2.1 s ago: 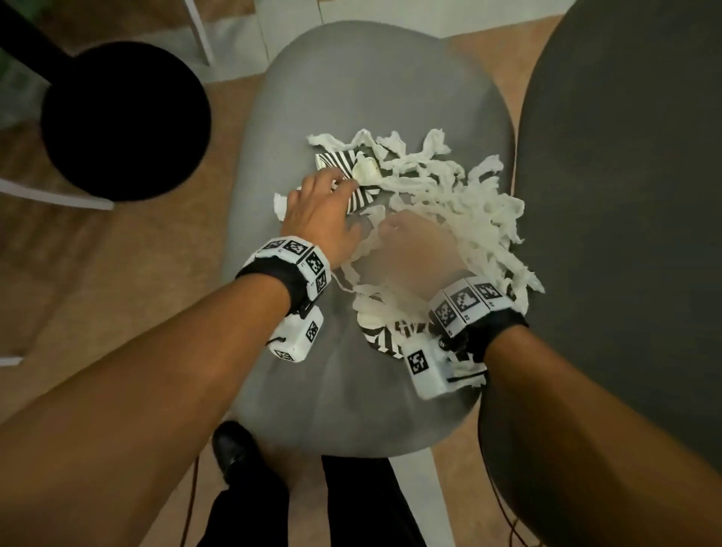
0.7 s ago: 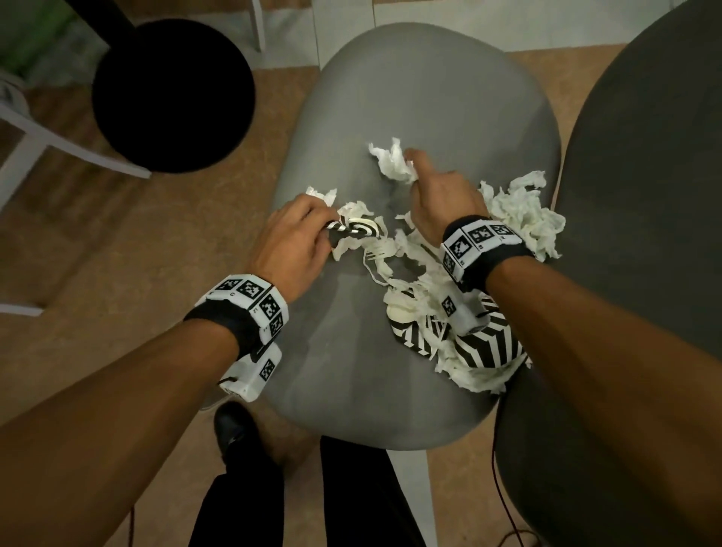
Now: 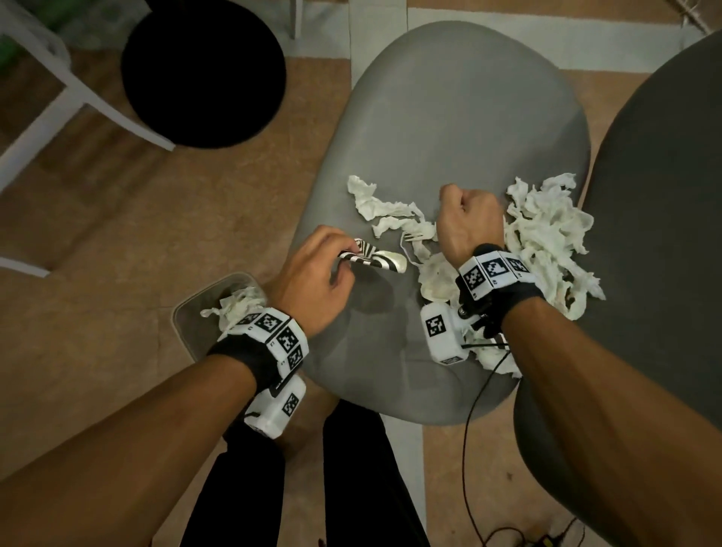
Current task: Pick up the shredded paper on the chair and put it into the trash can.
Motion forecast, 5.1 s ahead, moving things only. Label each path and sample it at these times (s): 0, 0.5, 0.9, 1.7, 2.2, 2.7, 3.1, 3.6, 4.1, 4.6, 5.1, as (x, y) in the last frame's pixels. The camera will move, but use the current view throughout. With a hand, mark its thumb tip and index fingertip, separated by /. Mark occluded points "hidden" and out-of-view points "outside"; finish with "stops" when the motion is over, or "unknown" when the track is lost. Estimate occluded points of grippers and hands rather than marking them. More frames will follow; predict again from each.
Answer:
flattened black-and-white striped paper cup: (371, 258) (198, 309) hidden hidden hidden hidden hidden hidden hidden hidden hidden
handful of white paper shreds: (440, 265) (228, 320) (201, 338) hidden hidden hidden hidden hidden hidden hidden hidden
handful of white paper shreds: hidden hidden hidden (563, 211) (563, 199) (522, 196) (515, 167) (424, 251) (218, 312) (200, 326) (191, 339)
left hand: (344, 264)/(357, 251) (190, 324)/(187, 308) (187, 351)/(179, 338) (381, 228)/(392, 193) (456, 238)/(475, 222) (421, 238)/(412, 225) (412, 217)/(408, 216) (333, 246)/(349, 254) (196, 295)/(210, 296) (199, 335)/(199, 312) (183, 325)/(194, 319)
right hand: (450, 191)/(455, 220) (237, 270)/(231, 292) (208, 326)/(218, 311) (470, 242)/(455, 233) (553, 226)/(555, 203) (544, 200)/(541, 198) (534, 163)/(532, 161) (427, 194)/(442, 222) (231, 244)/(234, 282) (202, 302)/(217, 302) (187, 325)/(186, 334)

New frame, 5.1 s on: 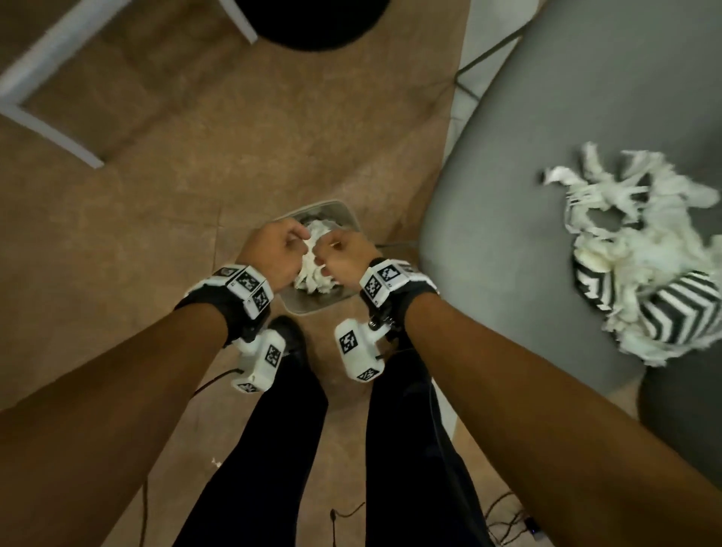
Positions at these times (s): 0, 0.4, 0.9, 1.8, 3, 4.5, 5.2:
flattened black-and-white striped paper cup: (596, 279) (606, 273) (620, 267) (555, 230) hidden hidden hidden
flattened black-and-white chevron paper cup: (681, 308) (681, 308) (677, 292) (644, 201) (326, 246) stops
pile of shredded white paper: (649, 242) (649, 242) (649, 242) (649, 242) (649, 242) (623, 203) (630, 216)
handful of white paper shreds: hidden hidden hidden hidden hidden outside (636, 190)
left hand: (300, 243)/(311, 239) (540, 208)/(553, 211) (611, 297)/(653, 264) (586, 241)/(573, 167) (293, 238)/(299, 235) (682, 197)/(647, 196) (554, 232)/(544, 223)
right hand: (314, 244)/(312, 254) (615, 209)/(593, 220) (675, 295)/(698, 255) (673, 205)/(677, 201) (332, 251)/(333, 240) (654, 264)/(695, 236) (667, 198)/(664, 194)

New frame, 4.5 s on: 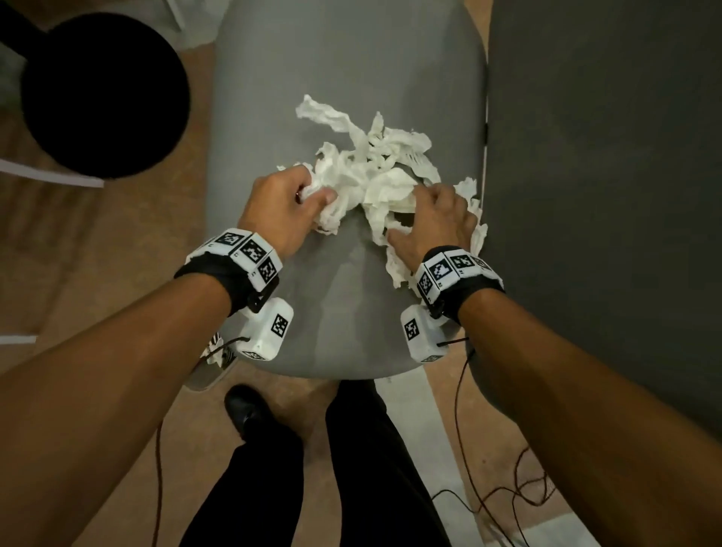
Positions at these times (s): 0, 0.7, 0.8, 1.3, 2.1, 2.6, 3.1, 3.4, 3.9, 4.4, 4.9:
pile of shredded white paper: (384, 180) (396, 187) (403, 186) (430, 195) stops
handful of white paper shreds: (341, 180) (311, 198) (309, 195) (309, 204) (264, 262) (152, 337) (168, 351) (164, 371) hidden hidden hidden
white paper shreds with plastic fork: hidden hidden hidden hidden (309, 211) (309, 211) (309, 211) (309, 211) (340, 195) (328, 200) (270, 232)
flattened white paper cup: hidden hidden hidden hidden (410, 209) (410, 209) (410, 209) (410, 209) (403, 211) (395, 214) (322, 237)
left hand: (330, 191)/(305, 204) (293, 252)/(291, 245) (285, 244)/(283, 242) (280, 235)/(271, 226) (256, 270)/(268, 280) (153, 344)/(150, 337) (165, 366)/(157, 344) (138, 338)/(146, 323) (344, 216)/(356, 162) (319, 227)/(319, 206) (254, 261)/(252, 240)
right hand: (391, 232)/(417, 191) (344, 187)/(353, 181) (349, 178)/(354, 171) (350, 202)/(337, 174) (261, 259)/(273, 280) (140, 348)/(158, 331) (185, 353)/(184, 319) (151, 341)/(140, 341) (368, 195)/(354, 189) (390, 223)/(400, 193) (316, 221)/(317, 197)

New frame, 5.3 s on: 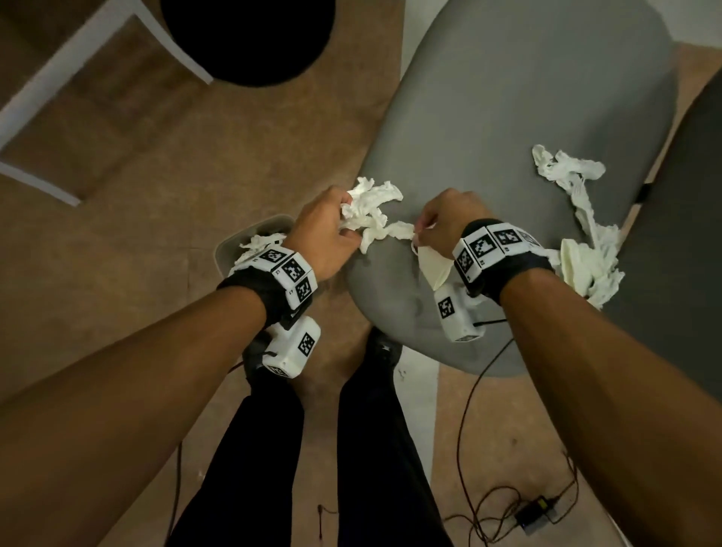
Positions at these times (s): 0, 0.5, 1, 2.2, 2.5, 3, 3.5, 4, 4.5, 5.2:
pile of shredded white paper: (584, 231) (584, 231) (584, 231) (558, 232) (558, 219) (538, 223) (512, 213) (478, 220) (464, 255) (488, 291)
white paper shreds with plastic fork: (372, 212) (263, 244) (267, 255) hidden hidden hidden hidden hidden hidden hidden
flattened white paper cup: (434, 265) (265, 285) hidden hidden hidden hidden hidden hidden hidden hidden
left hand: (351, 231)/(355, 209) (248, 265)/(251, 251) (252, 271)/(252, 256) (515, 229)/(524, 225) (563, 199)/(601, 170) (540, 184)/(531, 186) (565, 206)/(528, 202) (501, 181)/(486, 178) (489, 242)/(468, 211) (472, 318)/(463, 310)
right hand: (417, 239)/(418, 237) (272, 249)/(270, 250) (270, 265)/(275, 257) (560, 275)/(568, 241) (554, 234)/(569, 221) (563, 217)/(589, 213) (533, 213)/(525, 211) (556, 254)/(572, 228) (506, 260)/(505, 240) (516, 313)/(544, 263)

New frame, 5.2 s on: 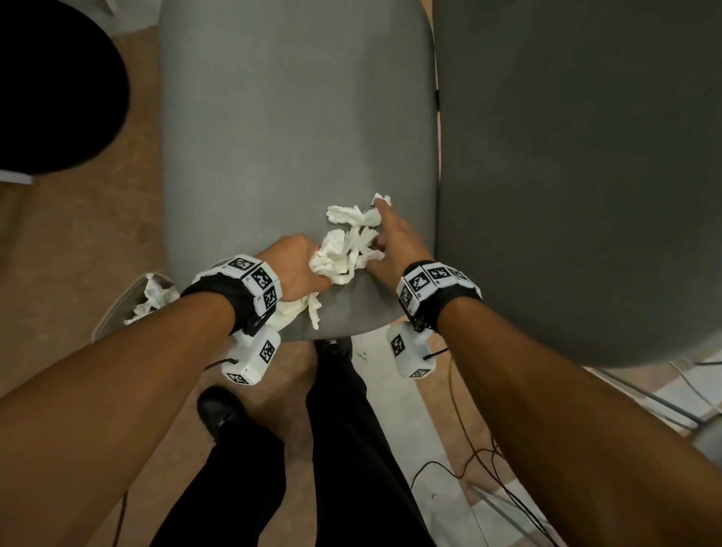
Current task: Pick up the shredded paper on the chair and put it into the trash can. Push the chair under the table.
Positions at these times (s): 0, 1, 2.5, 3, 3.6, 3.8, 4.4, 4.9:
pile of shredded white paper: (338, 254) (113, 348) (160, 334) stops
left hand: (326, 286)/(311, 283) (122, 353)/(132, 345) (78, 498)/(87, 484) outside outside outside outside outside
right hand: (371, 260)/(373, 205) (98, 365)/(124, 363) (128, 370)/(151, 369) (431, 517)/(431, 494) outside outside outside outside

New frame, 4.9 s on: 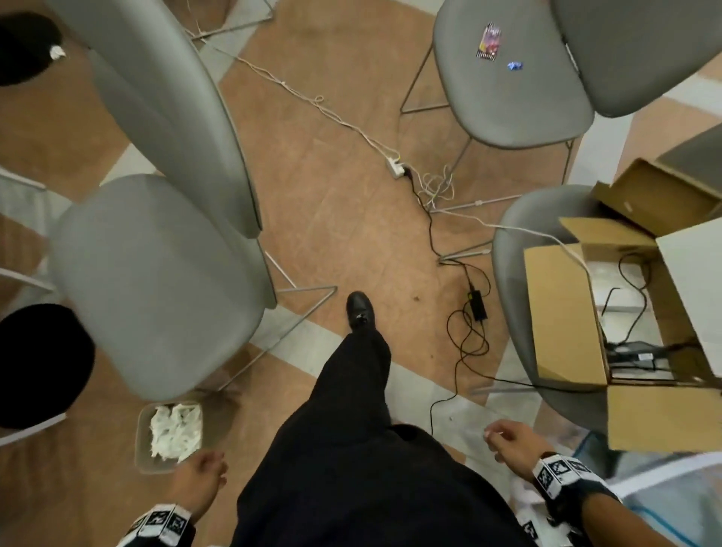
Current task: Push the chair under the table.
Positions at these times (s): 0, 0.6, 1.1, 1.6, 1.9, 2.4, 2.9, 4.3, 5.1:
grey padded chair: (175, 248) (175, 248) (175, 248) (175, 248) (175, 248) (175, 248) (175, 248) (175, 248) (9, 299)
left hand: (219, 461)/(223, 462) (192, 188)/(215, 196) (171, 22)/(196, 84) outside/(181, 76) outside/(182, 72) outside/(182, 71) (115, 103)/(161, 170) outside outside
right hand: (483, 438)/(486, 445) (461, 218)/(461, 220) (332, 89)/(324, 94) outside outside outside outside/(131, 11) outside outside

